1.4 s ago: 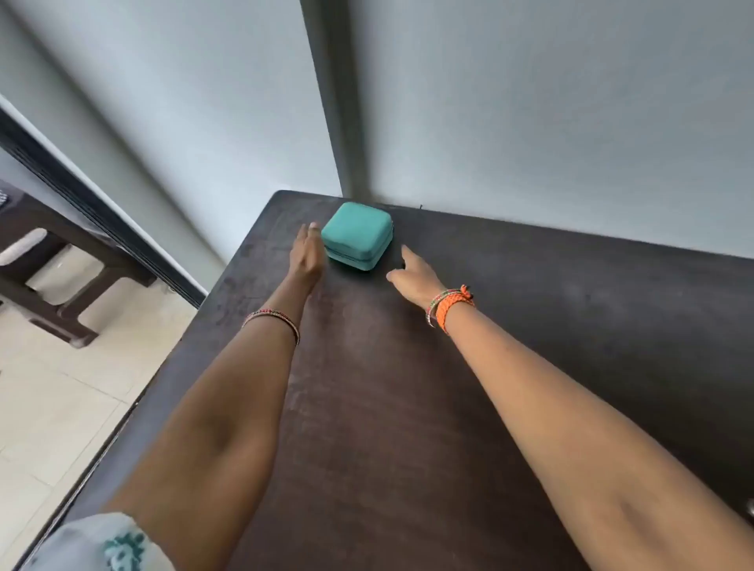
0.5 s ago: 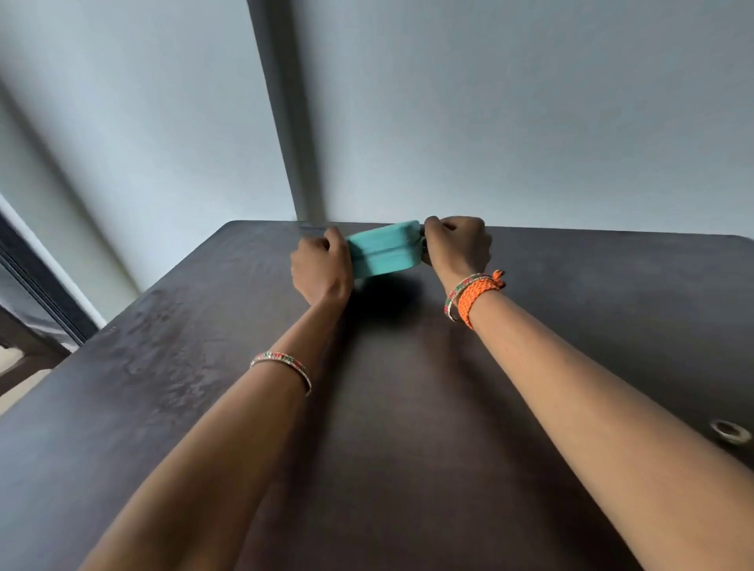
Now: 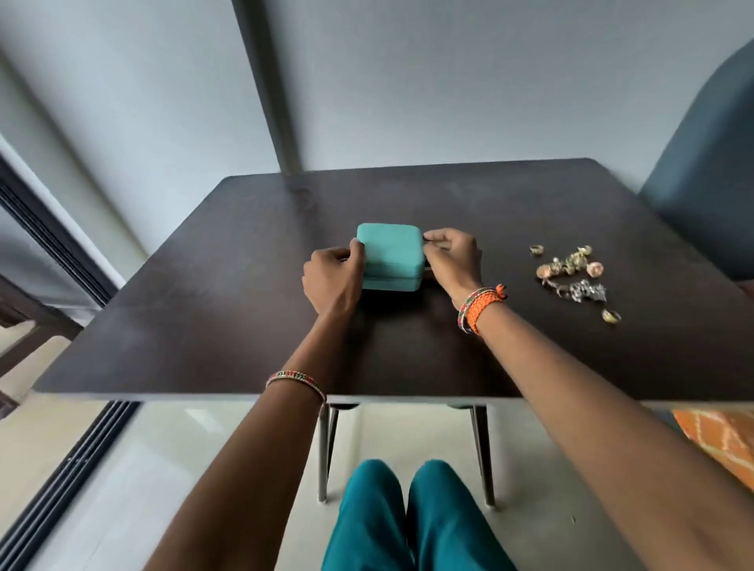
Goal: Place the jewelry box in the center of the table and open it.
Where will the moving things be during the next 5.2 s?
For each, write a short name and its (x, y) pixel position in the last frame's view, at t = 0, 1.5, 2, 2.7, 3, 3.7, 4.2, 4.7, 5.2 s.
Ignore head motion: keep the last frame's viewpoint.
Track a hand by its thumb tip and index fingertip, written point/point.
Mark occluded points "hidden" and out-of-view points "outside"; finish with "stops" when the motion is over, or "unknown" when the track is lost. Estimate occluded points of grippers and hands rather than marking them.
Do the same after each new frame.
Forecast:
teal jewelry box: (390, 257) (390, 269) (389, 270) (382, 254) (388, 250) (393, 250) (402, 247) (399, 251) (397, 252)
left hand: (353, 241)/(352, 275) (382, 265)/(367, 249) (383, 264)/(368, 250) (381, 237)/(373, 221) (372, 235)/(372, 221) (368, 240)/(365, 222) (365, 265)/(366, 266) (396, 277)/(374, 275) (369, 271)/(367, 275)
right hand: (427, 246)/(422, 238) (424, 256)/(424, 262) (428, 271)/(441, 283) (412, 263)/(430, 266) (416, 260)/(432, 265) (372, 289)/(382, 296) (396, 274)/(403, 243) (403, 253)/(400, 240) (406, 262)/(405, 251)

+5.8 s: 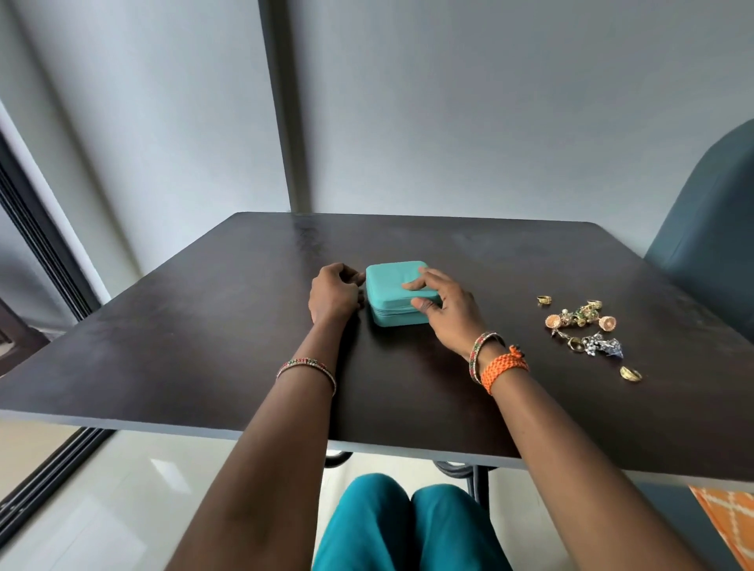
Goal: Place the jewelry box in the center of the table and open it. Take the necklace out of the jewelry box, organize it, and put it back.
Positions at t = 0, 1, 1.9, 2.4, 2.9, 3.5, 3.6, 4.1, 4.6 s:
teal jewelry box: (398, 293) (396, 314) (393, 304) (399, 306) (399, 310) (397, 325) (396, 326) (379, 333) (351, 328)
left hand: (349, 285)/(356, 282) (368, 327)/(381, 294) (395, 347)/(354, 266) (398, 349)/(362, 268) (402, 353)/(370, 272) (403, 349)/(367, 273) (403, 349)/(366, 273) (375, 363)/(341, 274) (350, 351)/(330, 290)
right hand: (416, 300)/(407, 288) (410, 326)/(406, 298) (416, 237)/(418, 235) (418, 232)/(424, 250) (414, 248)/(421, 245) (372, 302)/(376, 284) (376, 303)/(377, 284) (355, 320)/(364, 313) (320, 282)/(323, 291)

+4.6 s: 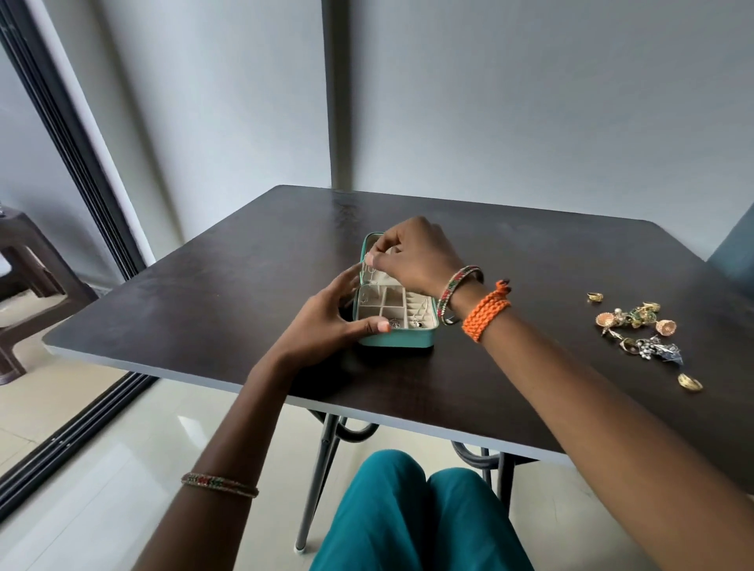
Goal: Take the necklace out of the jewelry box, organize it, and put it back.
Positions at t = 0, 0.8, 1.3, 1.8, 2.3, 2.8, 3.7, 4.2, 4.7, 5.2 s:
short plain silver chain: (370, 273) (381, 222) (429, 256) (474, 327) (489, 246) (516, 246) (523, 323) (516, 330) stops
left hand: (395, 327)/(376, 266) (362, 221)/(369, 223) (400, 281)/(407, 283) (456, 237)/(462, 233) (443, 271)/(457, 290) (421, 266)/(431, 281) (512, 364)/(516, 391) (523, 363)/(485, 380) (525, 365)/(487, 382) (515, 349)/(484, 382)
right hand: (367, 256)/(371, 265) (420, 203)/(419, 206) (457, 205)/(460, 207) (427, 222)/(409, 236) (555, 183)/(541, 176) (591, 200)/(576, 191) (517, 281)/(521, 279) (505, 282)/(506, 278) (503, 280)/(505, 277) (515, 271)/(515, 272)

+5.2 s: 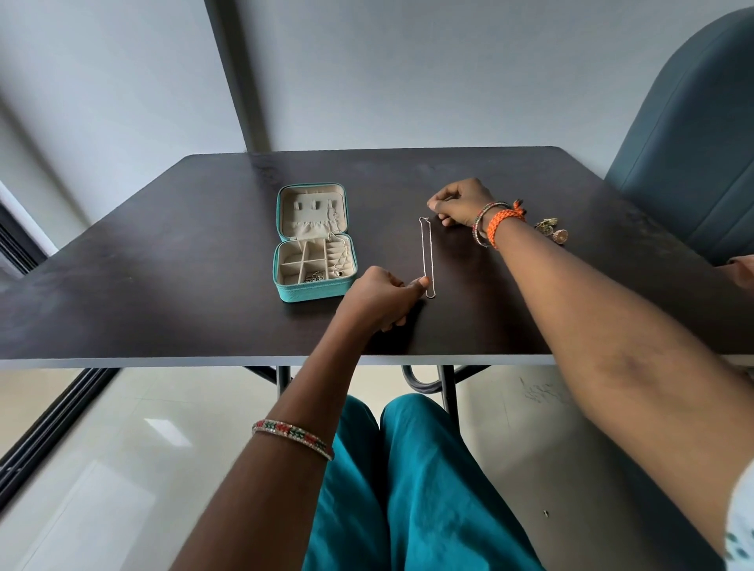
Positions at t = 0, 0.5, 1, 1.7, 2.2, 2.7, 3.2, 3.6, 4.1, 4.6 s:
short plain silver chain: (428, 257) (426, 256) (425, 257) (428, 251) (435, 259) (415, 278) stops
long silver pendant necklace: (313, 277) (313, 277) (313, 277) (313, 277) (313, 277) (312, 277) (311, 278) (309, 279) (268, 219) (276, 208)
left hand: (430, 276)/(404, 311) (430, 285)/(410, 313) (424, 278)/(407, 314) (443, 302)/(439, 296) (444, 304)/(447, 297) (356, 246)/(370, 232) (287, 264)/(278, 256) (283, 267)/(276, 258) (233, 234)/(257, 236) (251, 194)/(259, 200)
right hand: (431, 207)/(432, 208) (421, 216)/(425, 213) (424, 198)/(429, 201) (461, 214)/(434, 224) (463, 214)/(435, 223) (446, 189)/(412, 185) (306, 278)/(317, 268) (306, 279)/(312, 273) (259, 198)/(274, 220) (288, 183)/(275, 189)

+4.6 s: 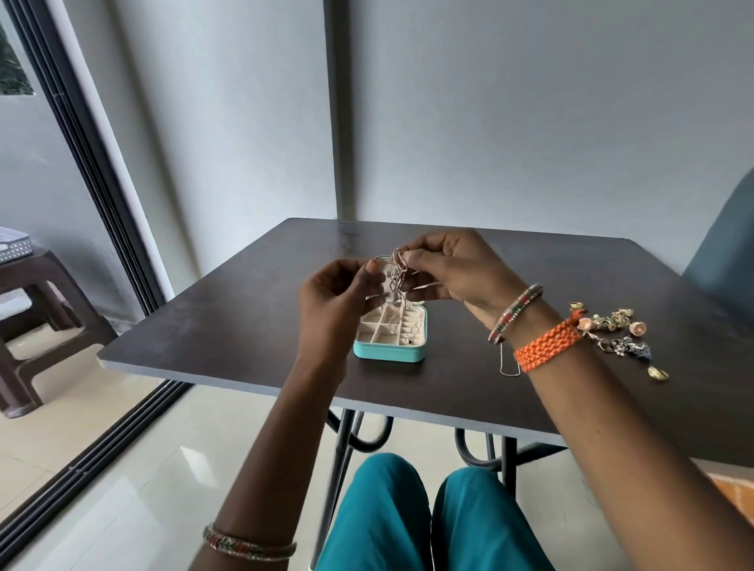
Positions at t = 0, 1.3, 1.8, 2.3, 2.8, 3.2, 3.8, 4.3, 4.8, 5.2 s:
long silver pendant necklace: (396, 278) (381, 297) (392, 299) (414, 277) (401, 288) (451, 300) (450, 291) (437, 298) (456, 277) (450, 256)
left hand: (374, 264)/(381, 270) (249, 293)/(305, 318) (312, 289)/(313, 310) (344, 321)/(345, 319) (336, 306)/(345, 324) (382, 317)/(389, 337) (394, 213)/(398, 239) (412, 180)/(409, 211) (403, 263)/(404, 273) (389, 305)/(397, 307)
right hand: (402, 258)/(393, 263) (467, 209)/(458, 228) (468, 266)/(454, 253) (460, 265)/(477, 183) (476, 244)/(462, 243) (517, 204)/(516, 213) (454, 230)/(449, 235) (420, 261)/(416, 266) (488, 180)/(479, 189) (482, 154)/(475, 156)

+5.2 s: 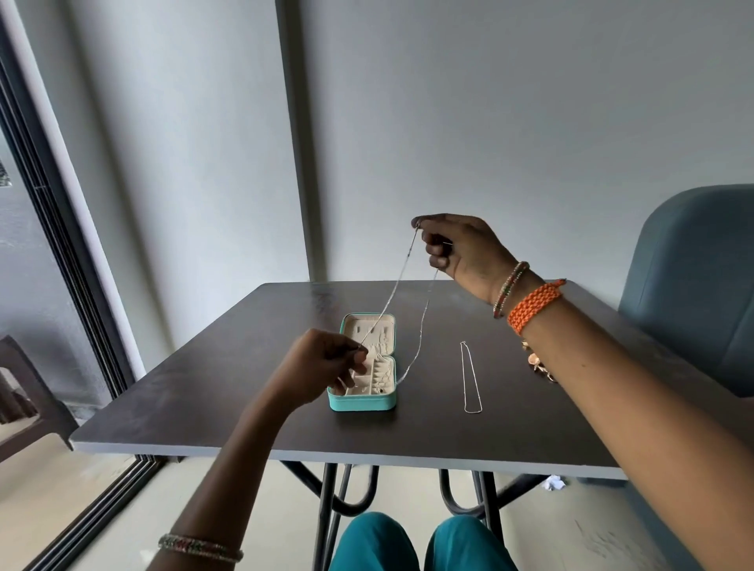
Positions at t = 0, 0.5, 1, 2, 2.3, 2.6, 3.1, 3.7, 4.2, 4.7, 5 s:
long silver pendant necklace: (404, 311) (383, 286) (375, 313) (436, 355) (442, 346) (440, 342) (430, 344) (430, 341) (431, 342) (431, 349) (431, 349)
left hand: (358, 358)/(365, 359) (312, 358)/(318, 361) (276, 340)/(282, 342) (383, 433)/(393, 410) (411, 422)/(421, 407) (431, 423)/(433, 415) (441, 401)/(437, 405) (443, 398)/(439, 401) (445, 389)/(439, 400) (427, 380)/(437, 375) (362, 323)/(369, 324)
right hand: (420, 229)/(414, 231) (451, 209)/(448, 203) (453, 256)/(476, 260) (476, 291)/(478, 288) (467, 283)/(463, 286) (455, 294)/(450, 293) (440, 306)/(435, 311) (438, 308)/(433, 309) (439, 306)/(432, 309) (459, 300)/(436, 305) (424, 301)/(408, 302)

